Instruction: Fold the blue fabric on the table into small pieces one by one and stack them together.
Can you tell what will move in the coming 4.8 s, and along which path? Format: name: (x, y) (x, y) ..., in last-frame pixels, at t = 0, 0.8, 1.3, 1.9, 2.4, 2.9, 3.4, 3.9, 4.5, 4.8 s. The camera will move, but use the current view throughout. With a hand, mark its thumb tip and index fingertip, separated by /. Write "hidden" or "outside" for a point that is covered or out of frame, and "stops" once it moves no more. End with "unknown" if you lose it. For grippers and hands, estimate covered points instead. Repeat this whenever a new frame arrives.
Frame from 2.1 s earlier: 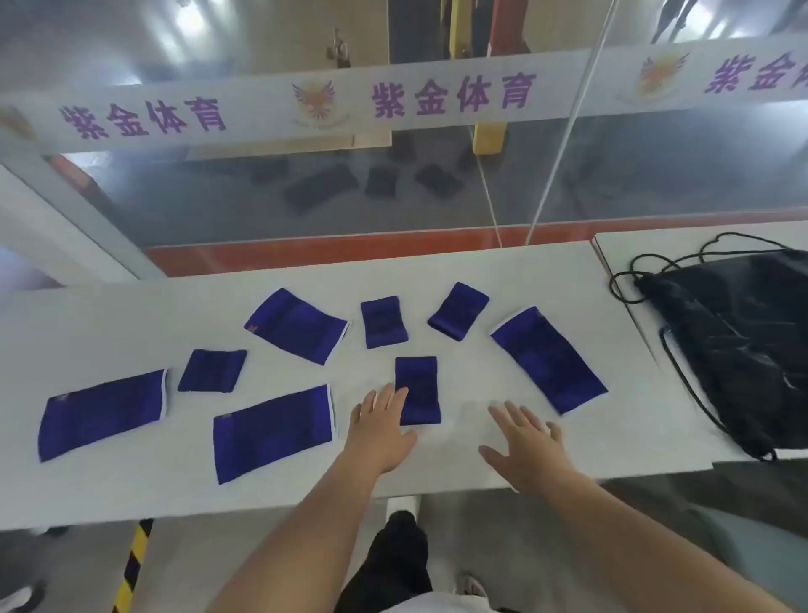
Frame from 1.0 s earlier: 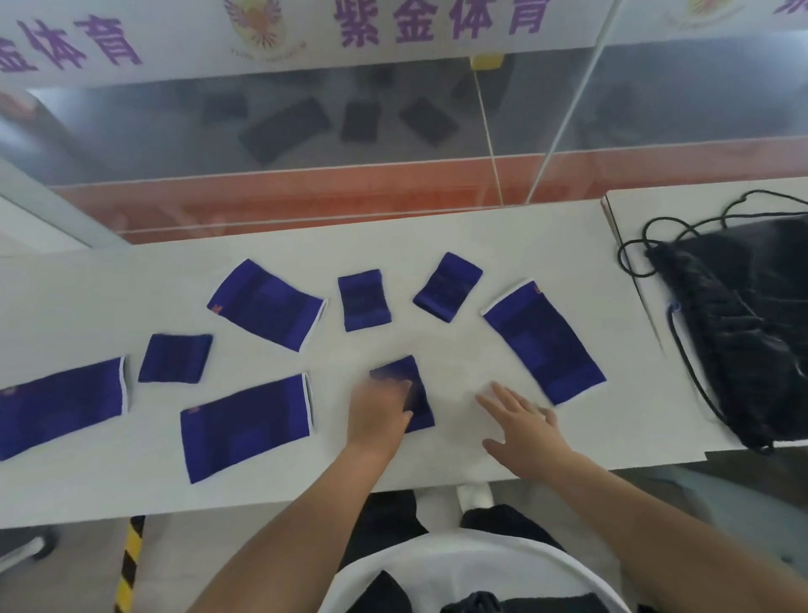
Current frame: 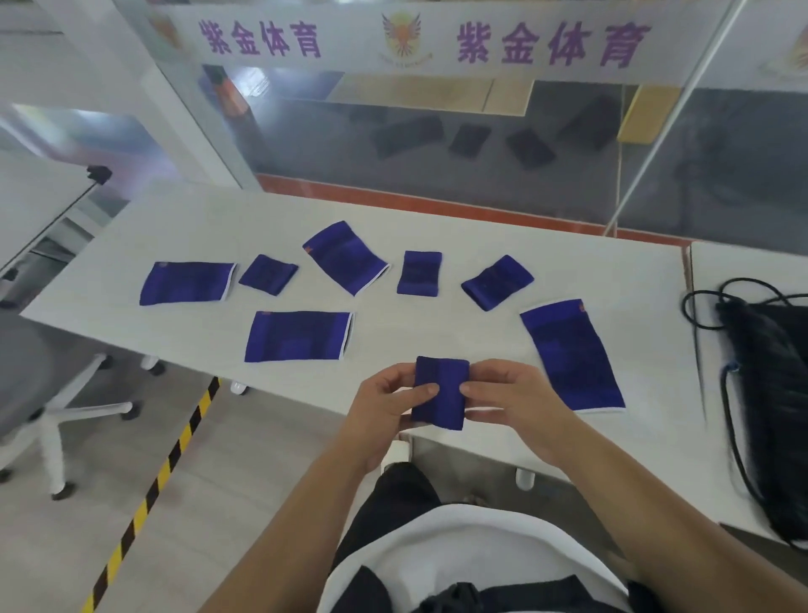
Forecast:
small blue fabric band: (419, 273) (419, 273) (419, 273) (419, 273) (424, 267) (419, 291) (482, 344) (560, 387) (575, 431) (521, 455)
left hand: (435, 389)/(437, 373) (430, 392)/(441, 368) (435, 394)/(446, 370) (434, 349)/(443, 328) (424, 290)/(431, 276) (416, 308)/(421, 309) (448, 313)/(462, 308) (545, 378)/(552, 348) (581, 437)/(590, 406) (505, 452)/(505, 417)
right hand: (462, 387)/(454, 378) (463, 392)/(461, 375) (461, 398)/(463, 378) (462, 384)/(471, 359) (494, 397)/(509, 385) (478, 345)/(489, 333) (518, 350)/(510, 338) (574, 379)/(572, 370) (613, 429)/(605, 413) (548, 454)/(541, 445)

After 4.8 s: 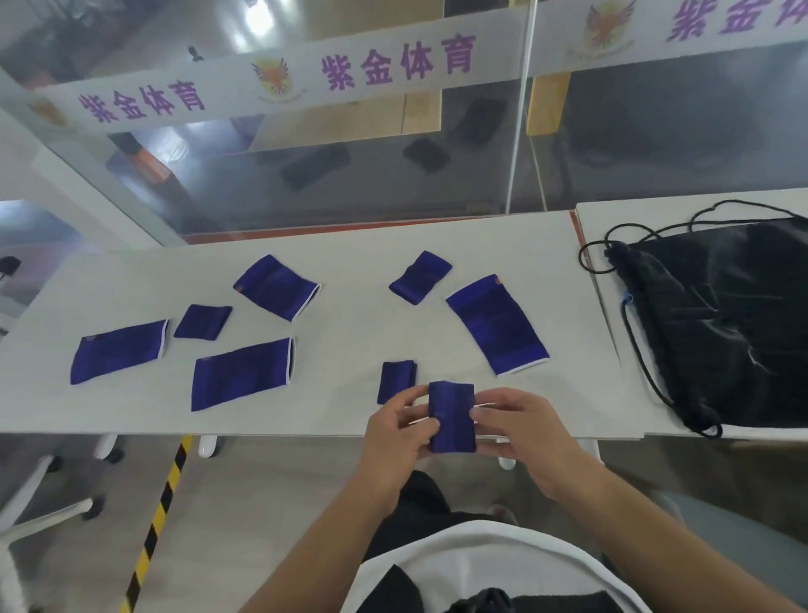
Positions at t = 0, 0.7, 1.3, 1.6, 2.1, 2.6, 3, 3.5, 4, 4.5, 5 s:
small blue fabric band: (452, 417) (387, 377) (394, 378) (397, 382) stops
small blue fabric band: (420, 277) (420, 277) (420, 277) (420, 277) (420, 277) (426, 277) (407, 296) (347, 351) (330, 342) (379, 327) (407, 333)
left hand: (437, 418)/(432, 388) (379, 384)/(376, 358) (387, 382)/(392, 354) (384, 387)/(392, 363) (384, 356)/(388, 327) (415, 285)/(431, 263) (403, 310)/(420, 286) (350, 355)/(356, 341) (326, 327)/(333, 324) (363, 317)/(369, 295) (392, 335)/(393, 316)
right hand: (474, 409)/(467, 403) (408, 384)/(395, 373) (403, 385)/(404, 368) (408, 395)/(411, 379) (400, 384)/(411, 366) (433, 405)/(445, 396) (429, 405)/(439, 400) (402, 364)/(405, 361) (363, 339)/(389, 308) (396, 316)/(392, 313) (417, 328)/(429, 320)

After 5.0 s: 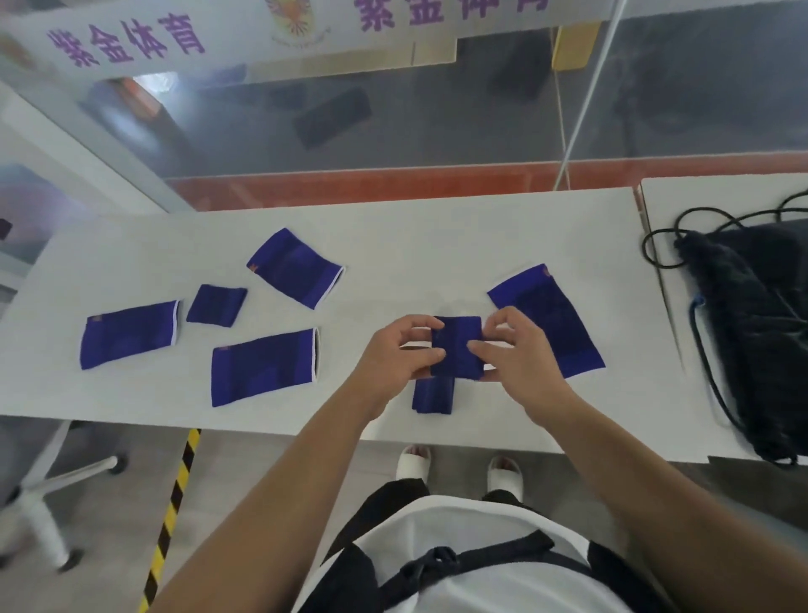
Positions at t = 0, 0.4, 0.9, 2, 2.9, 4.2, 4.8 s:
small blue fabric band: (457, 348) (435, 389) stops
small blue fabric band: (216, 305) (216, 305) (216, 305) (216, 305) (211, 301) (340, 324) (443, 320)
left hand: (441, 352)/(442, 329) (419, 399)/(426, 373) (421, 387)/(424, 362) (357, 400)/(333, 355) (233, 319)/(221, 298) (322, 320)/(322, 301) (424, 300)/(412, 263)
right hand: (471, 345)/(485, 337) (452, 399)/(454, 391) (447, 388)/(445, 374) (419, 379)/(412, 353) (288, 361)/(302, 342) (360, 318)/(356, 311) (465, 316)/(455, 306)

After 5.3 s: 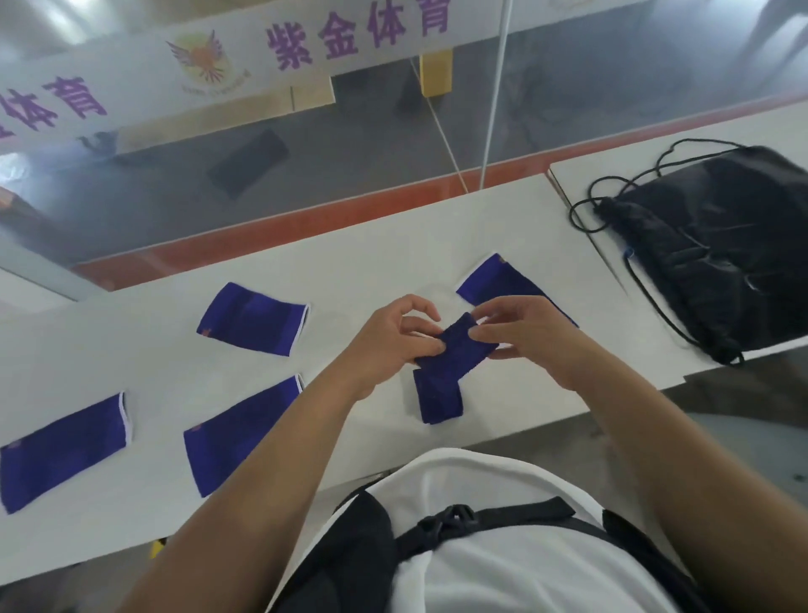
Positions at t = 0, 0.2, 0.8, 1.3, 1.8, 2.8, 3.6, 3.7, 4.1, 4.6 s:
small blue fabric band: (457, 348) (443, 342) (426, 420) (427, 387) (431, 385) stops
large blue sleeve with white trim: (63, 450) (63, 450) (63, 450) (63, 450) (63, 450) (63, 450) (63, 450) (63, 450) (96, 426) (187, 421)
left hand: (441, 341)/(438, 321) (442, 332)/(435, 310) (416, 411)/(414, 391) (423, 392)/(422, 369) (428, 395)/(423, 365) (403, 388)/(379, 343) (136, 479)/(87, 489) (121, 470)/(76, 473) (127, 462)/(109, 433) (169, 462)/(169, 463)
right hand: (471, 333)/(470, 322) (466, 349)/(464, 345) (447, 424)/(453, 415) (454, 391)/(446, 384) (450, 394)/(446, 386) (428, 395)/(416, 346) (247, 452)/(248, 413) (235, 457)/(238, 419) (230, 484)/(238, 434) (245, 471)/(277, 418)

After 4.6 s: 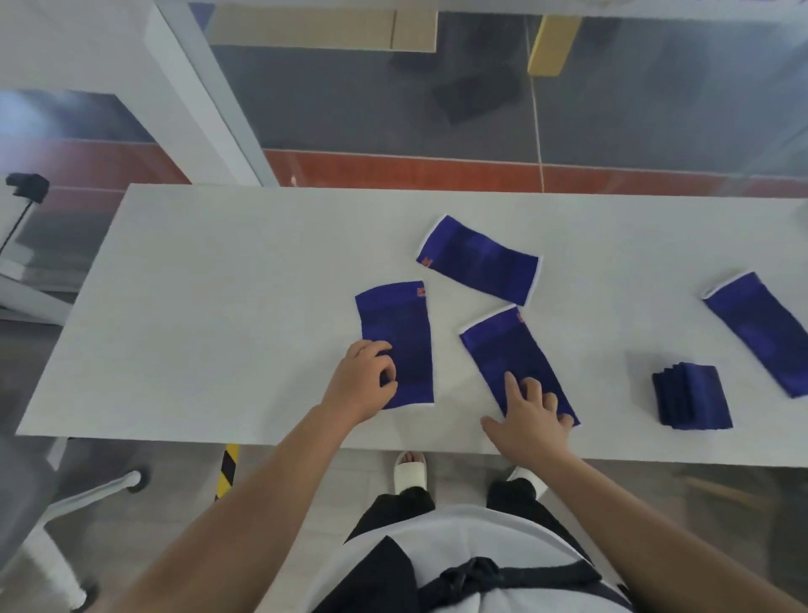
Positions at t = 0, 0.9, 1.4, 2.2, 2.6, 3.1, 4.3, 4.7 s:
large blue sleeve with white trim: (398, 344) (423, 397) (444, 328) (458, 367) (432, 385) (423, 393) (432, 393) (432, 393)
large blue sleeve with white trim: (518, 369) (523, 368) (523, 368) (523, 368) (523, 368) (523, 368) (523, 368) (543, 379)
left hand: (393, 381)/(391, 381) (401, 387)/(401, 371) (398, 339)/(415, 309) (411, 296)/(445, 320) (416, 373)/(425, 367) (394, 394)/(381, 373) (487, 358)/(473, 306) (485, 355)/(491, 335)
right hand: (483, 415)/(511, 372) (453, 401)/(455, 389) (492, 331)/(477, 316) (493, 305)/(483, 302) (471, 379)/(454, 384) (451, 374)/(464, 348) (527, 451)/(537, 402) (535, 434)/(536, 384)

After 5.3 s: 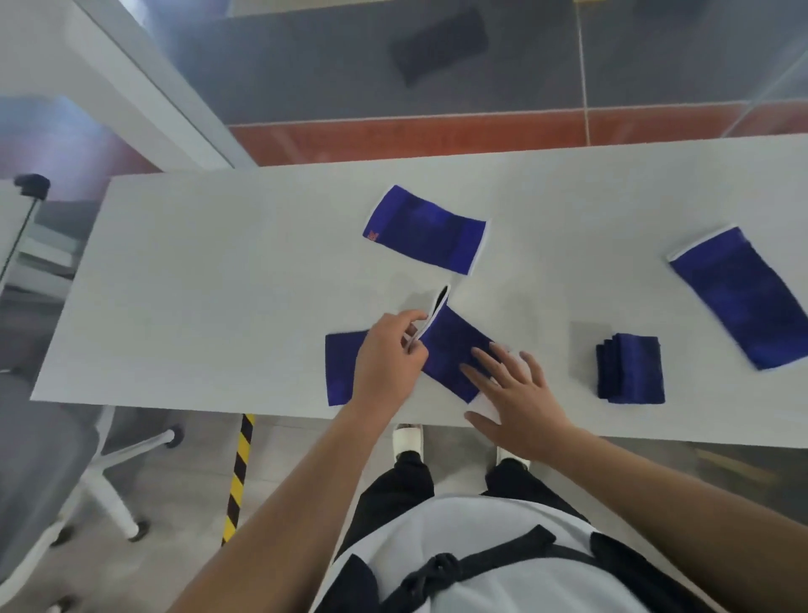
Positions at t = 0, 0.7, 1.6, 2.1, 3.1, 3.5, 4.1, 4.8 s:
large blue sleeve with white trim: (457, 350) (476, 358) (482, 356) (478, 366) (334, 406) (328, 369) (341, 372) (346, 363)
left hand: (417, 340)/(424, 313) (483, 392)/(494, 370) (494, 377)/(483, 331) (455, 374)/(450, 323) (322, 399)/(310, 375) (320, 348)/(324, 322) (333, 358)/(324, 339) (355, 368)/(345, 327)
right hand: (466, 412)/(464, 366) (522, 424)/(503, 372) (533, 414)/(514, 363) (521, 408)/(508, 363) (388, 402)/(386, 394) (367, 380)/(367, 370) (374, 379)/(376, 360) (367, 372)/(377, 331)

